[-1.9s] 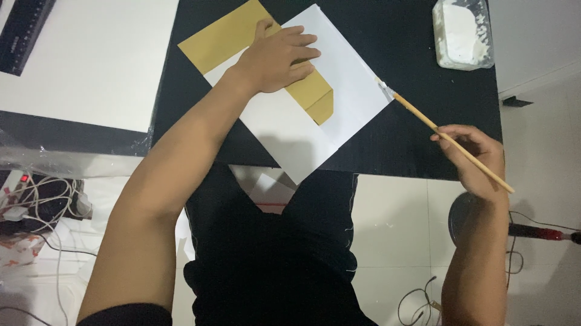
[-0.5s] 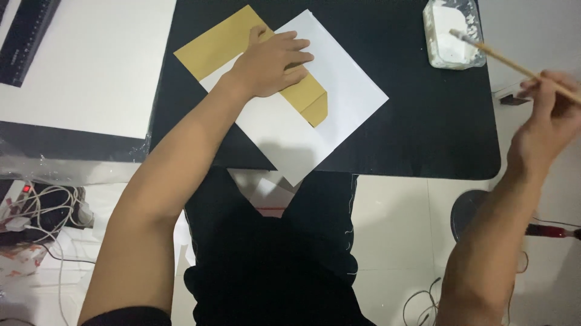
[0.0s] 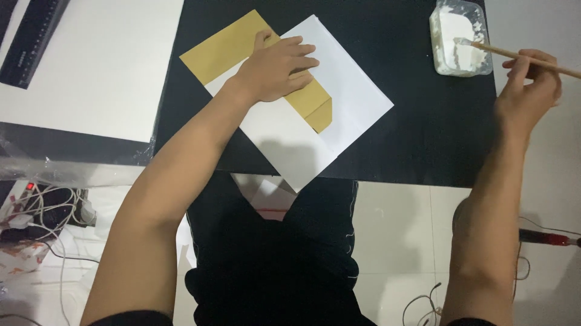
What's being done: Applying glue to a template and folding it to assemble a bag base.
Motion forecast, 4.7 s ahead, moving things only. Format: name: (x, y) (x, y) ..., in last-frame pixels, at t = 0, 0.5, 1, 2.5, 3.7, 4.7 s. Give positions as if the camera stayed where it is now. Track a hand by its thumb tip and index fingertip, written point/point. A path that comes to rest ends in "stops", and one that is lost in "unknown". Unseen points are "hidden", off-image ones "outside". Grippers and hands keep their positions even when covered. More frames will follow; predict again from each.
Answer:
wooden glue brush: (524, 59) (501, 34) (413, 32) (399, 65) (391, 37) (396, 35)
right hand: (526, 58)/(519, 56) (535, 40)/(528, 42) (407, 21)/(409, 31) (390, 61)/(387, 59) (384, 33)/(383, 32) (390, 29)/(388, 29)

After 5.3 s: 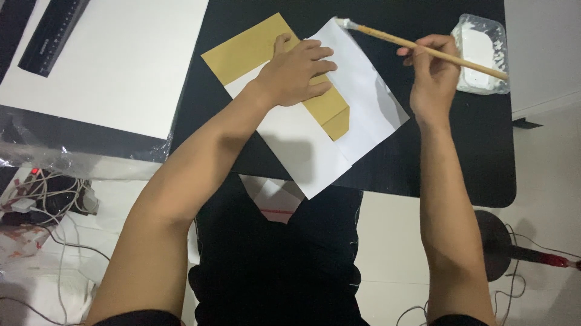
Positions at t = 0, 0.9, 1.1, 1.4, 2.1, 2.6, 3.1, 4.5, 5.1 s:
wooden glue brush: (423, 49) (443, 86) (442, 94) (440, 104) (457, 124) (559, 101) (561, 80) (546, 85) (520, 88)
left hand: (330, 83)/(333, 69) (330, 80)/(333, 69) (330, 80)/(334, 67) (330, 80)/(333, 69) (330, 82)/(335, 66) (331, 82)/(334, 68) (330, 79)/(332, 69) (325, 70)/(322, 76) (326, 71)/(324, 76)
right hand: (420, 45)/(419, 43) (436, 77)/(433, 80) (434, 87)/(432, 88) (433, 97)/(432, 98) (453, 119)/(443, 121) (549, 90)/(554, 89) (563, 74)/(559, 77) (536, 82)/(534, 81) (525, 78)/(517, 86)

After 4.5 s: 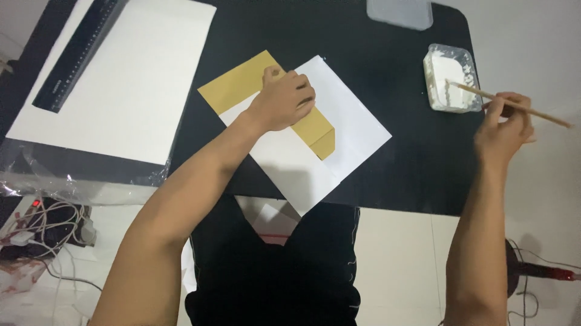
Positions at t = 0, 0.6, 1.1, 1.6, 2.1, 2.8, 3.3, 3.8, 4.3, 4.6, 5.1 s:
wooden glue brush: (509, 103) (482, 106) (441, 113) (434, 118) (459, 126) (478, 148) (511, 112) (474, 141) (472, 156) (477, 164) (474, 131)
right hand: (500, 101)/(498, 100) (485, 98)/(480, 105) (432, 108)/(428, 106) (422, 110)/(417, 111) (449, 117)/(446, 121) (478, 142)/(479, 145) (503, 107)/(500, 106) (484, 135)/(479, 140) (464, 147)/(458, 150) (467, 155)/(463, 156) (472, 128)/(473, 126)

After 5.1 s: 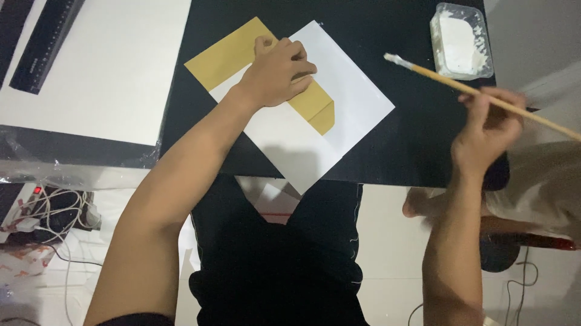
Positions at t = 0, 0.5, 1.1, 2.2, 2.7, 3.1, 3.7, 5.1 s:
wooden glue brush: (485, 97) (510, 13) (512, 27) (395, 32) (394, 41) (407, 36) (425, 41) (442, 118)
right hand: (482, 94)/(484, 92) outside/(492, 5) (503, 25)/(502, 23) (383, 24)/(383, 30) (375, 34)/(374, 34) (392, 25)/(391, 32) (419, 29)/(418, 37) (427, 108)/(423, 110)

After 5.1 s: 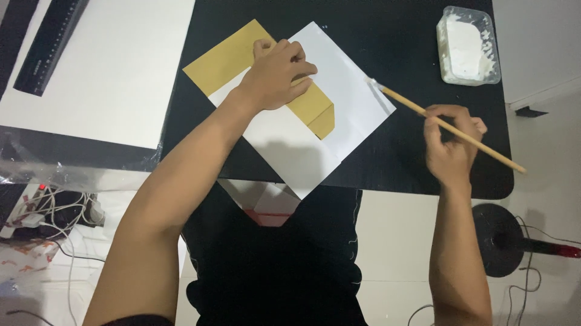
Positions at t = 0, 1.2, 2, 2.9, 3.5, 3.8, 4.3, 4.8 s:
wooden glue brush: (447, 126) (414, 14) (411, 19) (409, 11) (397, 15) (398, 19) outside outside
left hand: (310, 76)/(313, 73) (305, 80)/(307, 75) (312, 82)/(313, 67) (313, 85)/(317, 61) stops
right hand: (431, 115)/(427, 117) (395, 6)/(397, 10) (388, 11)/(385, 12) (385, 6)/(381, 10) (371, 12)/(366, 18) (368, 16)/(363, 25) outside/(385, 2) outside

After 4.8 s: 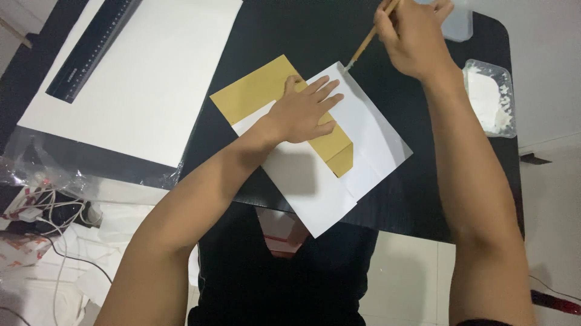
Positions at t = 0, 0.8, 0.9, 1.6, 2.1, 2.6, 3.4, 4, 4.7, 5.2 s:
wooden glue brush: (386, 13) (386, 12) (392, 9) (422, 33) (437, 47) (439, 56) (432, 99) (451, 123) (444, 120) (434, 102)
right hand: (382, 11)/(384, 28) (376, 11)/(373, 35) (387, 7)/(386, 24) (401, 31)/(396, 42) (402, 50)/(392, 66) (413, 59)/(404, 71) (409, 91)/(400, 88) (424, 112)/(413, 116) (417, 110)/(411, 109) (410, 90)/(405, 89)

